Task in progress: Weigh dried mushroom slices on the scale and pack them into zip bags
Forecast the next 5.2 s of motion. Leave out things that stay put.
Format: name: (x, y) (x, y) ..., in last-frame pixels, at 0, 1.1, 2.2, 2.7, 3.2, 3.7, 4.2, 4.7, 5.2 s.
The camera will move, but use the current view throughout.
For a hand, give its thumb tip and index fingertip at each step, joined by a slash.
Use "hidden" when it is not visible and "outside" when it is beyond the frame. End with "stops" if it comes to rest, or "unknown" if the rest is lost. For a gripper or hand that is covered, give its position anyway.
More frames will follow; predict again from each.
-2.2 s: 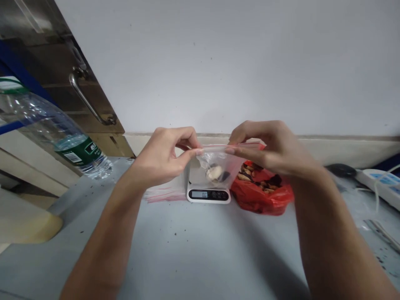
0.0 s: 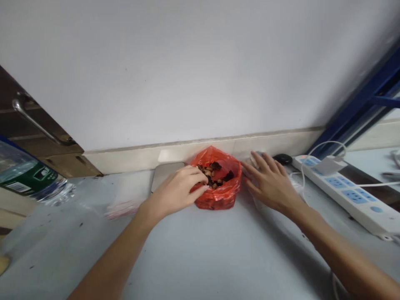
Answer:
handful of dried mushroom slices: hidden hidden (200, 175) (195, 165) (163, 177) (160, 180) stops
left hand: (206, 185)/(208, 188) (170, 181)/(174, 184) (159, 193)/(169, 185) (141, 189)/(149, 176) (136, 190)/(144, 177) (142, 198)/(150, 191) (118, 205)/(127, 204) (115, 197)/(127, 190) (115, 196)/(129, 191)
right hand: (243, 174)/(237, 162) (201, 194)/(196, 183) (203, 179)/(198, 182) (193, 172)/(187, 171) (165, 184)/(157, 181) (171, 179)/(157, 173) (174, 169)/(169, 170) (169, 168)/(166, 169) (164, 170)/(161, 167)

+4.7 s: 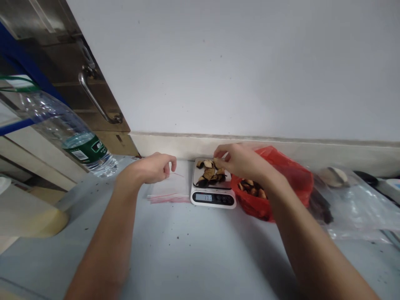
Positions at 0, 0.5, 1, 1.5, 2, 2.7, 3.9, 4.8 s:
clear zip bag: hidden hidden (172, 177) (187, 157) (190, 159) (179, 163) (175, 176) (176, 178)
left hand: (160, 180)/(170, 176) (161, 180)/(172, 177) (163, 175)/(171, 171) (185, 146)/(182, 143) (199, 175)/(201, 140) (186, 174)/(184, 148) (180, 189)/(178, 166) (182, 188)/(179, 169)
right hand: (217, 161)/(212, 161) (210, 162)/(204, 159) (227, 151)/(227, 146) (198, 156)/(202, 169) (191, 146)/(200, 152) (214, 169)/(207, 177) (224, 164)/(220, 165) (218, 178)/(212, 169)

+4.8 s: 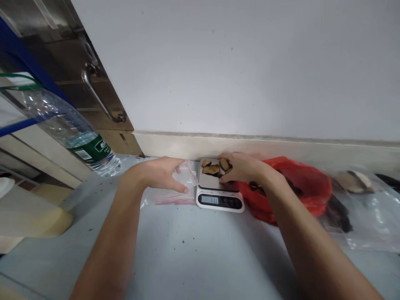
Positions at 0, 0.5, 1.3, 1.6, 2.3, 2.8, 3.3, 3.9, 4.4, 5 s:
clear zip bag: (181, 178) (184, 172) (190, 160) (188, 159) (184, 176) (194, 158) (224, 175) (222, 183) (227, 190) (225, 190)
handful of dried mushroom slices: (216, 167) (217, 167) (208, 133) (174, 180) (168, 188) (189, 178) (230, 187) (222, 200) (225, 207) (220, 207)
right hand: (225, 179)/(218, 170) (228, 170)/(222, 166) (211, 140)/(216, 119) (220, 138)/(215, 124) (217, 164)/(212, 168) (222, 142)/(214, 136) (213, 153)/(231, 155) (226, 161)/(231, 158) (228, 163)/(232, 172) (224, 167)/(242, 175)

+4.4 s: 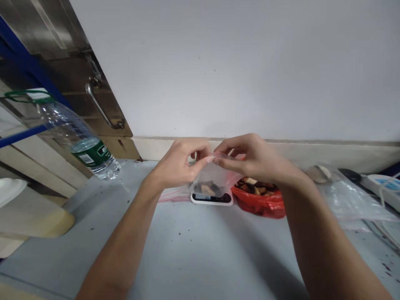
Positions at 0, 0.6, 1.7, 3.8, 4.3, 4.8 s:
clear zip bag: (211, 179) (210, 179) (247, 177) (322, 172) stops
handful of dried mushroom slices: (208, 189) (205, 191) (242, 187) (317, 172) stops
handful of dried mushroom slices: hidden hidden hidden (247, 183) (263, 173) (241, 148)
left hand: (209, 156)/(203, 166) (203, 154)/(198, 165) (257, 150)/(261, 160) (245, 180)/(240, 186) (229, 172)/(229, 174) (199, 171)/(199, 165)
right hand: (213, 159)/(217, 167) (210, 162)/(224, 169) unknown

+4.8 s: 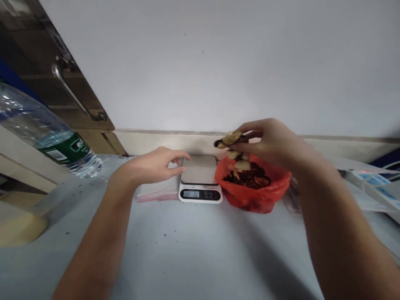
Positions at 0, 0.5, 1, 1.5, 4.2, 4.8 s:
handful of dried mushroom slices: (231, 144) (196, 164) (199, 160) (203, 161) (205, 169) (205, 169)
left hand: (186, 169)/(187, 161) (181, 178)/(182, 170) (180, 177)/(182, 168) (180, 178)/(182, 168) (196, 164)/(205, 161) (191, 156)/(190, 153)
right hand: (232, 147)/(227, 146) (204, 163)/(197, 166) (202, 155)/(197, 156) (208, 157)/(205, 158) unknown

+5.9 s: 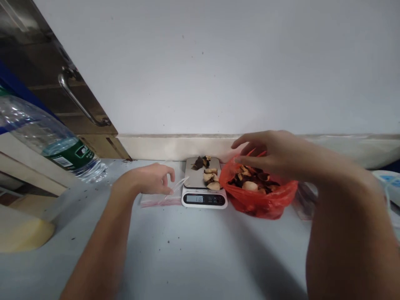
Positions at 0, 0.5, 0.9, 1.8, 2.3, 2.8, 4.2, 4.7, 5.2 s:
clear zip bag: (170, 187) (177, 164) (178, 167) (174, 172) (179, 178) (174, 163) (173, 175) (173, 181) (161, 184)
handful of dried mushroom slices: (208, 172) (208, 172) (208, 172) (208, 168) (208, 167) (175, 165) (164, 188) (160, 193) (153, 192)
left hand: (169, 189)/(171, 185) (172, 164)/(167, 155) (188, 186)/(195, 142) (181, 190)/(180, 161) (188, 197)/(188, 179) (189, 178)/(181, 161) (186, 184)/(182, 163) (186, 194)/(185, 173) (173, 192)/(172, 166)
right hand: (236, 159)/(231, 154) (183, 167)/(188, 176) (180, 160)/(197, 163) unknown

